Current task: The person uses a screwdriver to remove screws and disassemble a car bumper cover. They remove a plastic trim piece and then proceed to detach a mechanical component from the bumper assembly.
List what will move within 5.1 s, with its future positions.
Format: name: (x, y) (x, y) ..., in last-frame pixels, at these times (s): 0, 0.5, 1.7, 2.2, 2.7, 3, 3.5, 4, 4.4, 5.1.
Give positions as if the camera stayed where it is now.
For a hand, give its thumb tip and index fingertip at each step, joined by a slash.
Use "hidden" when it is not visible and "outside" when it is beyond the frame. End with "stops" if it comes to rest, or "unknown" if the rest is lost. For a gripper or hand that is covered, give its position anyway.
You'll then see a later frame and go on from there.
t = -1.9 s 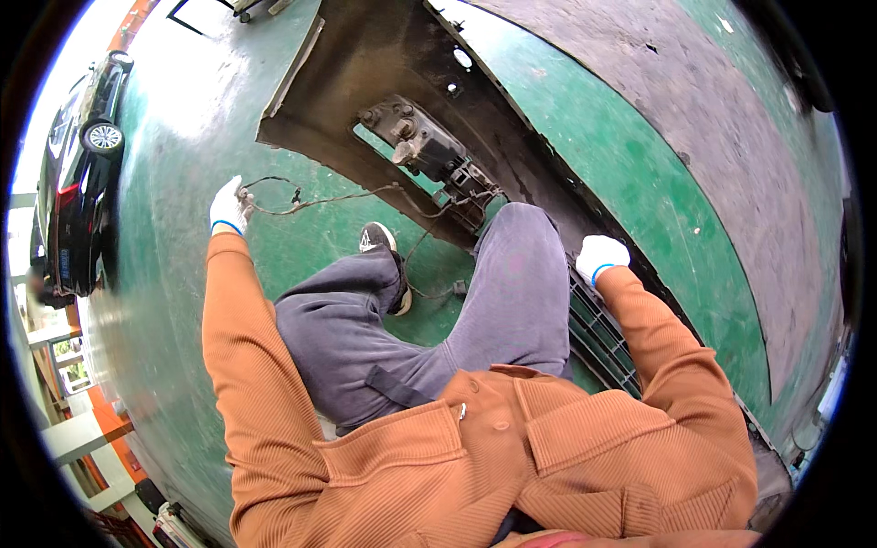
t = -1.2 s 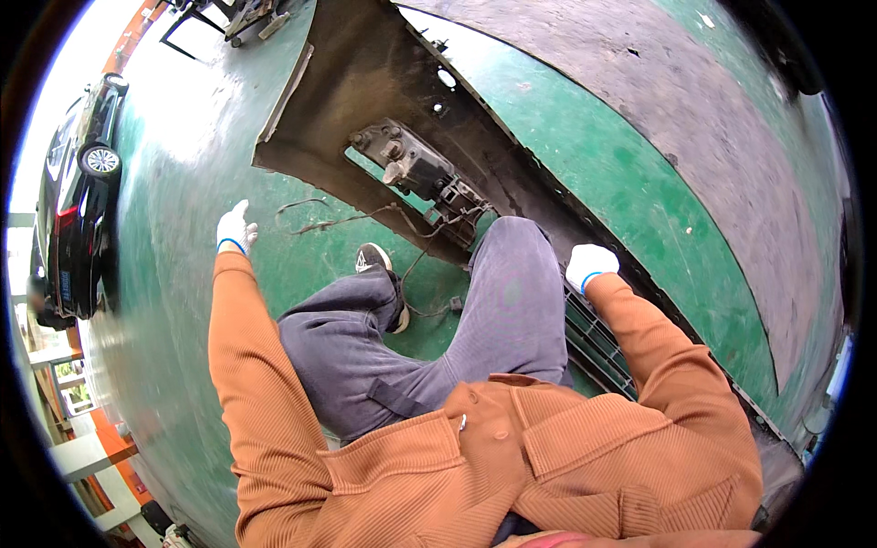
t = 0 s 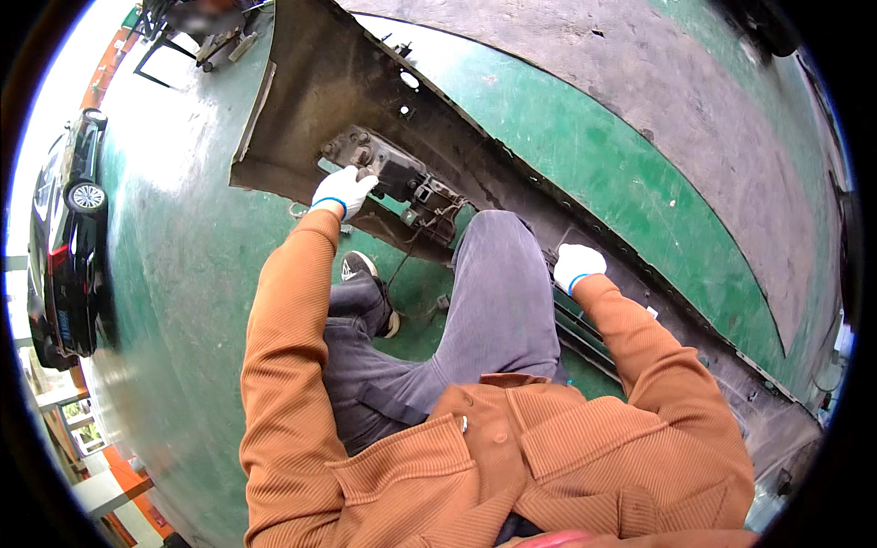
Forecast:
green-handled screwdriver: (560, 249) (559, 276) (550, 286) (557, 281) (562, 287) (567, 288) (568, 290) (572, 292) stops
black car bumper cover: (541, 233) (558, 248) (558, 264) (554, 253) (552, 258) (559, 257) (550, 265) (550, 261) (559, 268) (553, 261)
left hand: (375, 177)/(355, 179) (378, 179)/(350, 176) (369, 185)/(329, 179) (374, 187)/(345, 174) (374, 183)/(348, 170) (379, 180)/(359, 170) (379, 183)/(360, 172) (411, 195)/(396, 175) (406, 207)/(399, 185) (345, 438)/(351, 444)
right hand: (561, 259)/(563, 261) (564, 305)/(571, 283) (553, 311)/(556, 316) (555, 309)/(556, 313) (554, 311)/(558, 315) (556, 313)/(561, 316) (563, 330)/(570, 336) stops

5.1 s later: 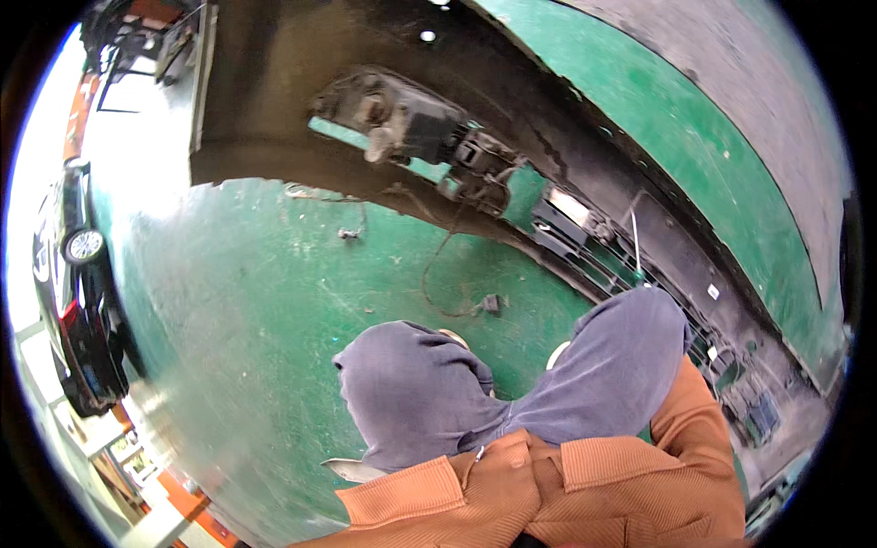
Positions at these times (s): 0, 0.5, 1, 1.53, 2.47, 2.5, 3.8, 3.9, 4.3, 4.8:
wiring harness with connectors: (449, 233) (449, 233) (449, 233) (449, 233) (449, 233) (449, 233) (449, 233) (449, 233) (454, 252) (487, 246)
left hand: (387, 440)/(394, 444) (394, 414)/(402, 416) (392, 401)/(399, 404) (393, 399)/(399, 402) (391, 393)/(396, 396) (391, 393)/(396, 396) (403, 244)/(407, 241) (454, 213)/(456, 200) (503, 207)/(490, 177) (505, 202)/(504, 187)
right hand: (627, 308)/(634, 311) (623, 296)/(630, 298) (620, 296)/(631, 295) stops

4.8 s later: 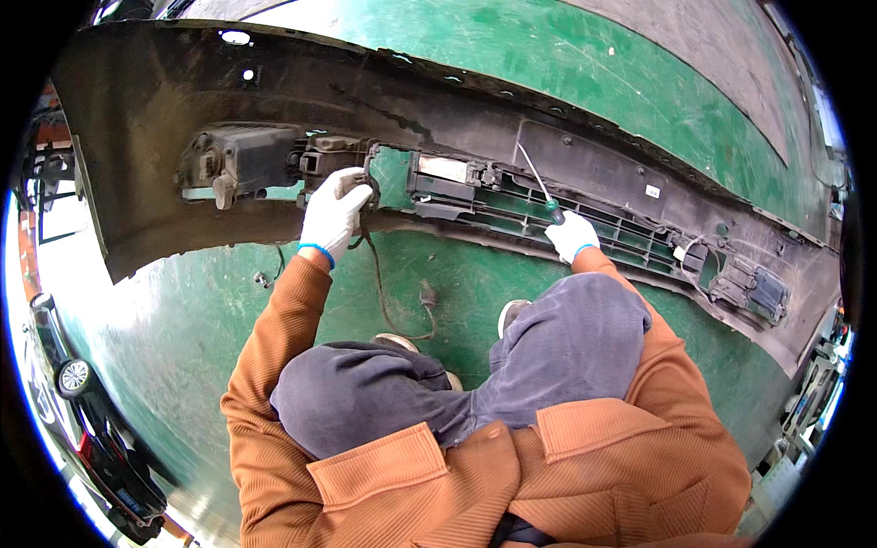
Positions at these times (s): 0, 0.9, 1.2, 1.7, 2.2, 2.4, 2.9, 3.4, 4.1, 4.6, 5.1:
green-handled screwdriver: (547, 196) (518, 165) (510, 170) (508, 173) (502, 174) (498, 172) (490, 173) (498, 176) (502, 168) stops
left hand: (369, 193)/(367, 179) (394, 151)/(396, 145) (402, 142)/(399, 142) (395, 148)/(398, 149) (392, 148)/(386, 150) (378, 145)/(370, 151) (374, 162)/(366, 154) (393, 168)/(377, 156) (438, 152)/(424, 124) (470, 176)/(451, 158) (465, 174)/(459, 155)
right hand: (549, 228)/(557, 229) (520, 197)/(534, 196) (515, 201)/(533, 201) (514, 202)/(532, 204) (514, 202)/(520, 203) (516, 199)/(517, 201) (512, 197)/(509, 201) (518, 202)/(517, 207) (510, 199)/(523, 201) (512, 199)/(525, 198) (519, 197)/(518, 200)

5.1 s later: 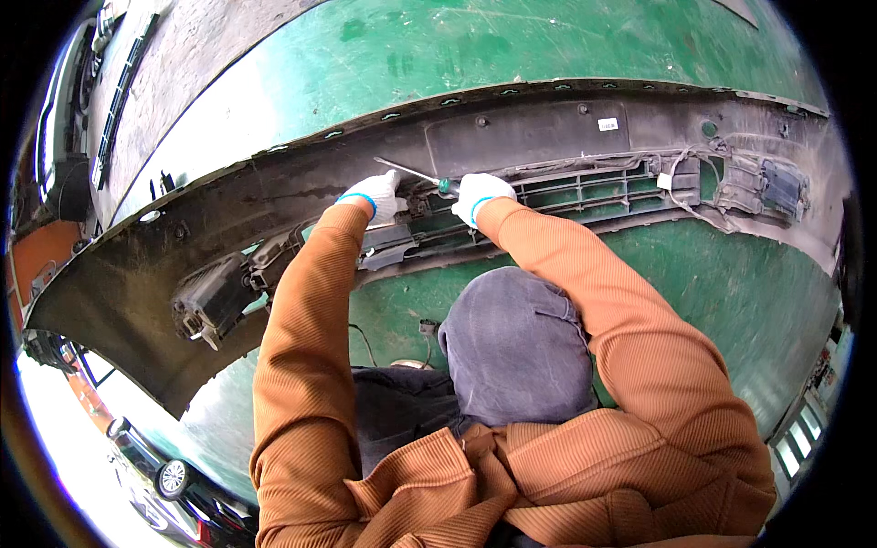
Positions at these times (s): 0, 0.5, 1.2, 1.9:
left hand: (404, 203)/(393, 183) (402, 207)/(396, 190) (404, 207)/(396, 191) (406, 203)/(374, 198)

